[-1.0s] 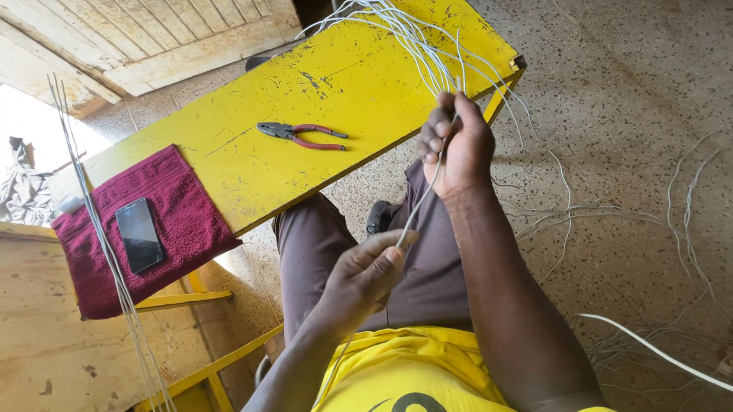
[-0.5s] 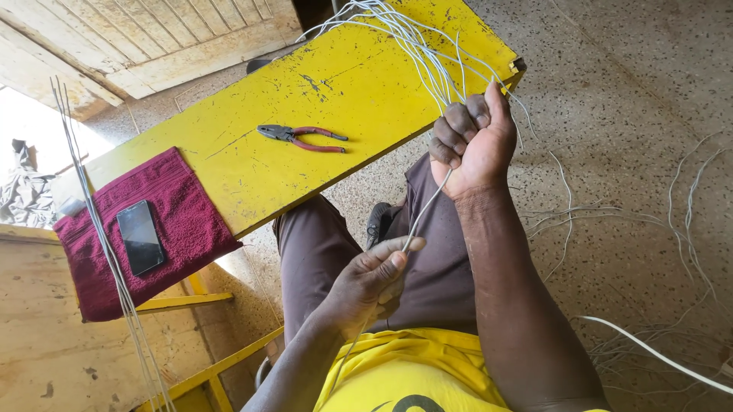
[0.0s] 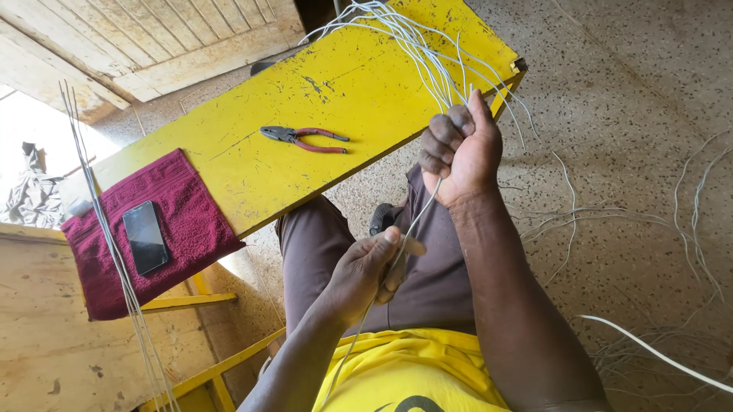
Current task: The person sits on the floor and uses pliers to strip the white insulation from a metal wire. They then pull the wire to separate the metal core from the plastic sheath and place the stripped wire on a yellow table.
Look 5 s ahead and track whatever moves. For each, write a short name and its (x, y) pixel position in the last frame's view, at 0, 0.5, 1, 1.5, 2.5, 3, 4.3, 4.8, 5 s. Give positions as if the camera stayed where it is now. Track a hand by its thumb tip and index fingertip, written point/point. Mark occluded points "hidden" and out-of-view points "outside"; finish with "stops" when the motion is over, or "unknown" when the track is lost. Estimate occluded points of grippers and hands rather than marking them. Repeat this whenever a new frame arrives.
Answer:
left hand: (393, 228)/(419, 247) (404, 221)/(406, 262) (407, 252)/(427, 242) (410, 267)/(424, 238) (396, 254)/(414, 231) (397, 245)/(414, 228) (404, 212)/(398, 257) (404, 236)/(423, 223) (412, 242)/(428, 217)
right hand: (478, 90)/(469, 131) (472, 97)/(457, 145) (475, 92)/(467, 136) (436, 93)/(440, 135) (454, 98)/(447, 135) (446, 99)/(439, 138) (504, 97)/(475, 139) (500, 91)/(474, 134) (484, 96)/(472, 138)

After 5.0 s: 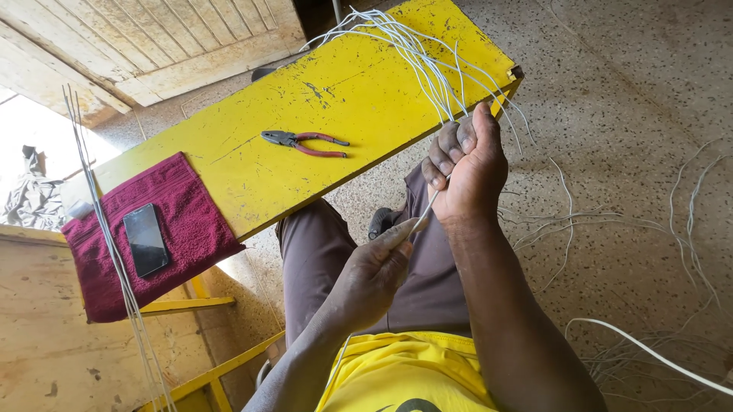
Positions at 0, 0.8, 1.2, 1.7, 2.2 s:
white insulated wire: (421, 216) (410, 209) (420, 213) (411, 209) (406, 209)
left hand: (410, 246)/(427, 222) (396, 239)/(417, 217) (409, 242)/(423, 213) (397, 234)/(418, 214) (392, 235)/(417, 219)
right hand: (481, 105)/(469, 145) (482, 102)/(456, 147) (467, 100)/(453, 149) (463, 94)/(447, 141) (462, 106)/(450, 144)

